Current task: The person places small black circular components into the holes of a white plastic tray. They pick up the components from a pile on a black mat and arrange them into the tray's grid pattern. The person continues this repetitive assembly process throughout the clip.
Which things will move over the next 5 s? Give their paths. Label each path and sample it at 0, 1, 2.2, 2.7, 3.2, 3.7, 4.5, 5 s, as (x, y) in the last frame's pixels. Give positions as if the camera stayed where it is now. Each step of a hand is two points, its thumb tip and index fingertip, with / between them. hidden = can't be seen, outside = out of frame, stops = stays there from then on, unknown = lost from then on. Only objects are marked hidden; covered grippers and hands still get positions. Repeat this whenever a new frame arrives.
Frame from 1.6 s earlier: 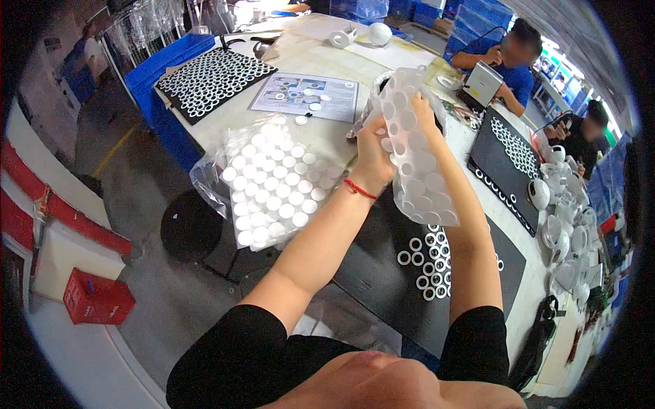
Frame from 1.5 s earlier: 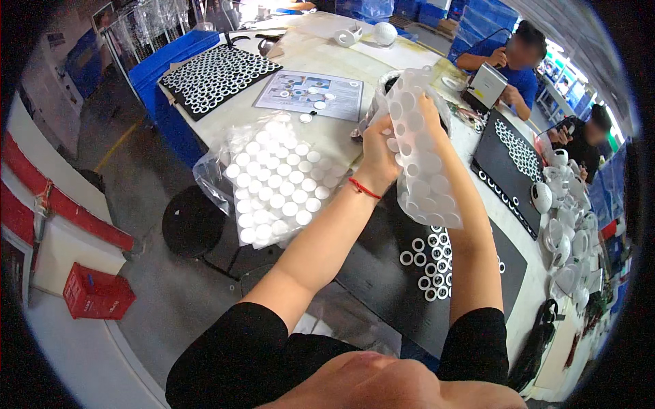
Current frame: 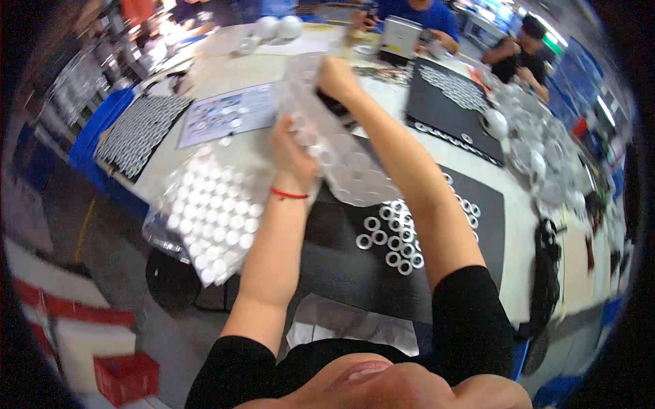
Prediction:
translucent sheet of white round pads: (327, 141) (312, 134) (330, 148) (331, 145) (326, 141) (323, 143) (327, 146) (327, 141)
first handful of black round components: (332, 100) (516, 198) (495, 227) stops
small black round component: hidden hidden hidden hidden (465, 190) (465, 190) (465, 190) (456, 178)
left hand: (292, 113)/(305, 108) (297, 110)/(307, 99) (320, 113)/(327, 107) (320, 116)/(330, 106) (307, 115)/(326, 105) (303, 114)/(321, 105) stops
right hand: (323, 74)/(325, 72) (505, 170)/(503, 170) (481, 223)/(482, 213) (482, 212)/(480, 203) (473, 184)/(474, 179) (486, 208)/(486, 200) (482, 200)/(483, 194) (457, 181)/(458, 174)

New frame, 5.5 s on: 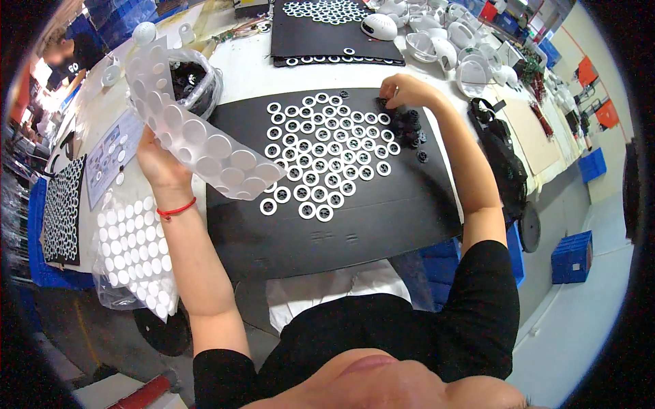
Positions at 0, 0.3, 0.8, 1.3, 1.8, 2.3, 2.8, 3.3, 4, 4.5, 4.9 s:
small black round component: (383, 101) (357, 93) stops
small black round component: hidden hidden (391, 110) (363, 104) (360, 106) (354, 104) stops
small black round component: hidden hidden hidden hidden hidden (396, 118) (384, 104) (369, 104) stops
small black round component: hidden hidden hidden hidden hidden hidden hidden hidden (396, 107) (386, 96) (380, 92)
right hand: (392, 107)/(386, 97) (363, 97)/(360, 88) (400, 116)/(395, 107) (369, 99)/(366, 92) (370, 103)/(366, 100) (397, 125)/(395, 114) (386, 99)/(384, 97) (372, 102)/(369, 97) (401, 111)/(398, 105) (388, 97)/(389, 91) (385, 95)/(385, 87)

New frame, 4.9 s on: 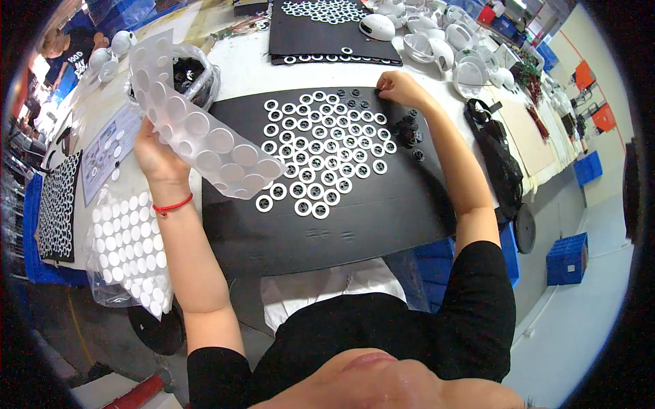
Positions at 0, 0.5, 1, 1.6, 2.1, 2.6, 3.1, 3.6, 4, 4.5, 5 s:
right hand: (382, 95)/(382, 87) (386, 86)/(382, 79) (401, 106)/(401, 101) (395, 86)/(394, 80) (398, 111)/(400, 106) (385, 98)/(389, 96) (415, 124)/(417, 118) (407, 110)/(405, 105) (396, 104)/(397, 100) (402, 107)/(403, 101) (402, 97)/(402, 94)

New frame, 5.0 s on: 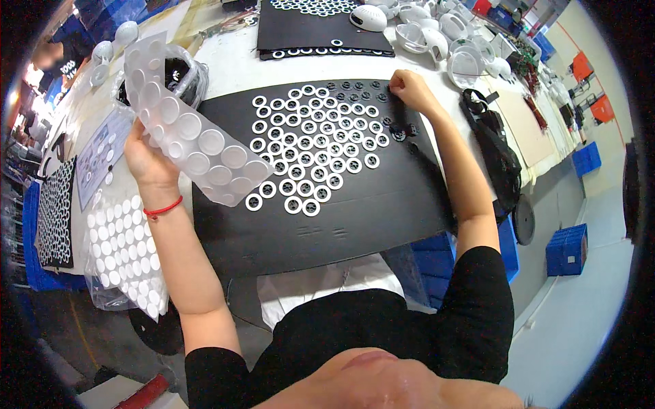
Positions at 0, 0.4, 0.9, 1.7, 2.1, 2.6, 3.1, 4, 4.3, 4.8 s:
right hand: (395, 89)/(394, 86) (391, 115)/(395, 107) (397, 104)/(399, 99) (395, 103)/(396, 95) (406, 96)/(401, 86) (406, 87)/(405, 82) (411, 102)/(412, 98) (424, 135)/(417, 125) (399, 118)/(394, 115) (388, 114)/(391, 108)

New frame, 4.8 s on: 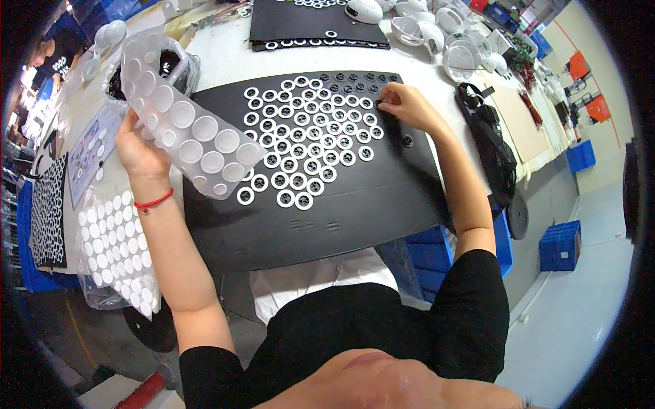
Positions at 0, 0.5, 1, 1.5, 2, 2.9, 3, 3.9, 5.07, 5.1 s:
translucent sheet of white round pads: (179, 118) (177, 120) (176, 120) (138, 136) (124, 156) (131, 132) (128, 133) (128, 126) (135, 121) (135, 121)
second handful of black round components: hidden hidden hidden hidden hidden hidden (125, 80) (140, 42) (404, 84) (410, 92)
left hand: (135, 108)/(148, 90) (134, 109)/(148, 90) (133, 109)/(147, 91) (103, 130)/(109, 112) (89, 136)/(86, 123) (93, 127)/(100, 109) (91, 130)/(97, 112) (96, 132)/(100, 115) (102, 126)/(110, 105) (103, 126)/(111, 105)
right hand: (382, 107)/(385, 100) (396, 123)/(397, 114) (411, 138)/(409, 131) (407, 94)/(407, 91) (167, 73)/(166, 68) (129, 85)/(139, 63) (127, 93)/(138, 68) (139, 33)/(149, 35) (392, 49)/(388, 68) (403, 60)/(398, 78)

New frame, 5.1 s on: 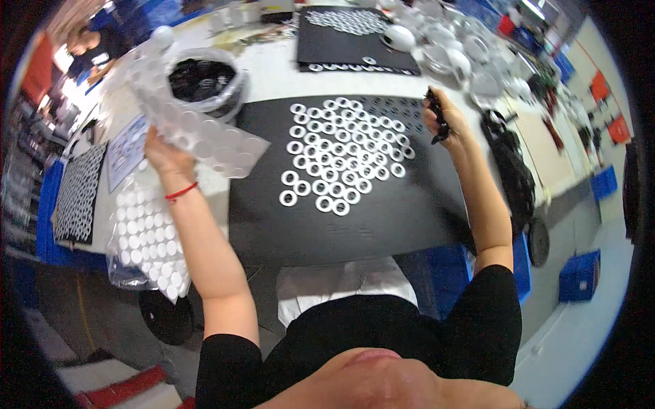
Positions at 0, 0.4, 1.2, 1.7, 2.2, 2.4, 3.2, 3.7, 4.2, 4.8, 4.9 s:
translucent sheet of white round pads: (188, 121) (186, 126) (188, 129) (190, 124) (192, 126) (192, 125) (195, 122) (224, 116) (218, 117) (194, 125) (196, 124)
second handful of black round components: (437, 116) (436, 159) (436, 168) stops
left hand: (157, 120)/(167, 102) (159, 119)/(169, 103) (156, 120)/(167, 104) (159, 118)/(169, 103) (160, 117)/(170, 104) (160, 118)/(170, 105) (161, 117)/(173, 103) (169, 114)/(178, 111) (166, 115)/(175, 108) (159, 118)/(170, 106) (161, 116)/(172, 104)
right hand: (432, 87)/(428, 103) (432, 131)/(431, 140) (432, 149)/(428, 142) (419, 137)/(419, 131) (420, 140)/(419, 134) (427, 145)/(427, 139) (432, 138)/(435, 131) (436, 144)/(438, 139) (439, 150)/(437, 142) (442, 148)/(443, 145) (439, 158)/(442, 153)

